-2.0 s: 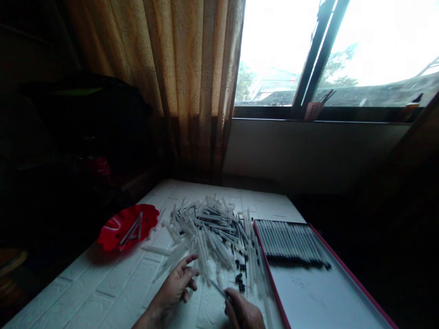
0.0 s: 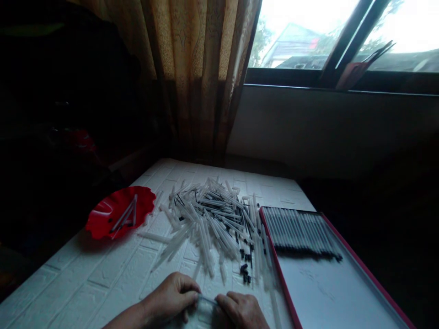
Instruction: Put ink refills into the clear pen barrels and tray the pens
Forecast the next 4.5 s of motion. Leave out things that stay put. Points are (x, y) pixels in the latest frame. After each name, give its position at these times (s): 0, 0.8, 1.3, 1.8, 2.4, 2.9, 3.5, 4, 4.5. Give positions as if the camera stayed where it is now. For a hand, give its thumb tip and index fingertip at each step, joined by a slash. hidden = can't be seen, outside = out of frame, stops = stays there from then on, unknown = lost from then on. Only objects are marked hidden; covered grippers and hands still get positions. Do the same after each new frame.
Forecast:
clear pen with black end: (211, 302) (291, 247) (324, 224) (327, 228) (332, 239) stops
clear pen barrel: hidden hidden hidden hidden hidden (253, 244) (210, 292) (197, 268) (194, 267)
left hand: (203, 298)/(199, 306) (200, 285)/(197, 284) unknown
right hand: (216, 303)/(219, 309) (310, 242)/(304, 240) (304, 224)/(306, 225) (310, 227)/(304, 224) (254, 244)/(250, 241) (255, 245)/(252, 245) (219, 300)/(216, 298) (248, 229)/(246, 229) unknown

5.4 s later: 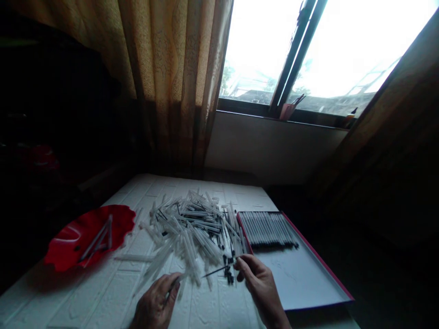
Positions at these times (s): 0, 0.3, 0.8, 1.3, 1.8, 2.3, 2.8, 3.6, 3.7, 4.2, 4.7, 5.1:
clear pen barrel: (178, 281) (179, 281) (180, 281) (185, 289) (184, 284) (182, 285) (183, 285) (191, 293) (192, 294) (194, 296) stops
black ink refill: (219, 269) (215, 269) (216, 268) (194, 286) hidden hidden hidden hidden hidden hidden hidden hidden
small black end plug: hidden hidden hidden hidden hidden (232, 279) (231, 280) (206, 288) (206, 289) (208, 294) stops
left hand: (177, 289)/(182, 276) (178, 289)/(182, 277) (180, 291)/(184, 280) (184, 298)/(189, 287) (181, 297)/(186, 283) (180, 295)/(185, 283) (182, 297)/(187, 285) (185, 301)/(192, 291) (186, 301)/(193, 292) (186, 301)/(195, 292) stops
right hand: (237, 257)/(234, 261) (241, 257)/(237, 259) (239, 258)/(236, 259) (211, 276)/(204, 274) (201, 294)/(204, 265) (240, 283)/(232, 279) (231, 283)/(231, 282) (204, 295)/(208, 291) (204, 295)/(206, 293) (208, 293)/(207, 304) (212, 290)/(205, 294) (210, 294)/(209, 308)

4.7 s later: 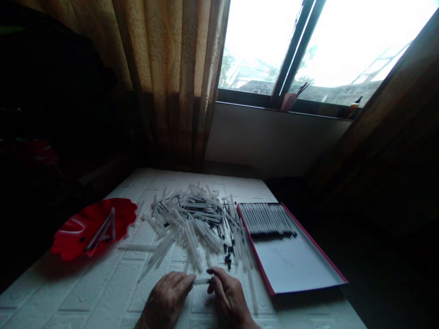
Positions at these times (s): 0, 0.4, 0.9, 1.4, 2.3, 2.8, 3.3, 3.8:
clear pen barrel: (195, 281) (196, 283) (196, 283) (199, 286) (207, 282) (206, 281) (207, 278) (206, 293)
small black end plug: (210, 281) (209, 282) (209, 282) (211, 285) (225, 278) (225, 278) (227, 276) hidden
left hand: (188, 288)/(196, 280) (190, 288)/(197, 280) (189, 287)/(197, 281) (189, 287)/(198, 284) (190, 289)/(193, 284) (191, 287)/(191, 282) (189, 285)/(190, 281) (196, 295)/(196, 292)
right hand: (212, 275)/(206, 280) (211, 280)/(210, 292) (211, 285)/(208, 282) (212, 277)/(213, 297) (225, 276)/(223, 286) (227, 276)/(223, 284) (230, 272)/(226, 275) (214, 299)/(211, 289)

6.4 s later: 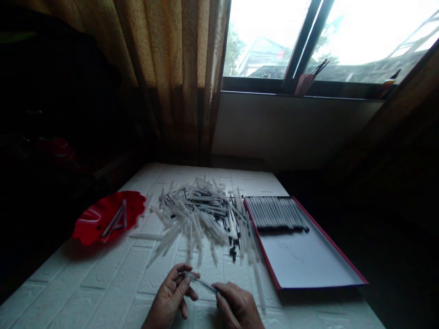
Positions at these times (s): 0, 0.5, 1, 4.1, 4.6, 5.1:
clear pen barrel: (211, 289) (210, 295) (207, 296) (300, 214) stops
clear pen cap: (191, 276) (196, 291) (199, 295) hidden hidden hidden
clear pen barrel: hidden hidden hidden (237, 213) (218, 243) (196, 277)
left hand: (191, 276)/(189, 268) (198, 296)/(201, 291) (197, 295)/(199, 305) unknown
right hand: (217, 295)/(209, 290) (217, 298)/(214, 299) (212, 298)/(212, 302) (244, 216)/(242, 218) (230, 248)/(227, 252) (214, 287)/(213, 281)

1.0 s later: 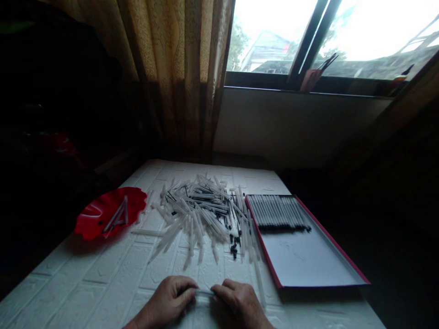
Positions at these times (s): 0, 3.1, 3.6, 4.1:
clear pen barrel: (208, 293) (303, 214) stops
clear pen barrel: hidden (238, 211) (220, 241) (197, 274)
right hand: (213, 295)/(213, 299) (245, 215)/(243, 216) (231, 247)/(228, 250) (215, 284)/(214, 278)

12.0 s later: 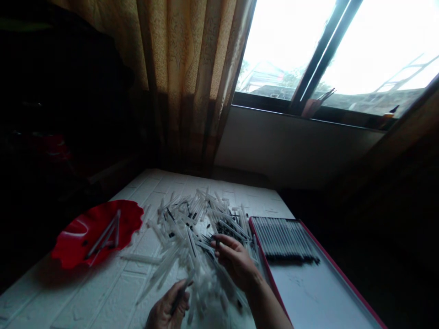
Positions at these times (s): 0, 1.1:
clear pen barrel: (184, 287) (196, 292)
black ink refill: (211, 239) (222, 269)
left hand: (187, 295)/(190, 283) (194, 309)/(199, 290)
right hand: (216, 242)/(213, 238) (227, 267)/(220, 270)

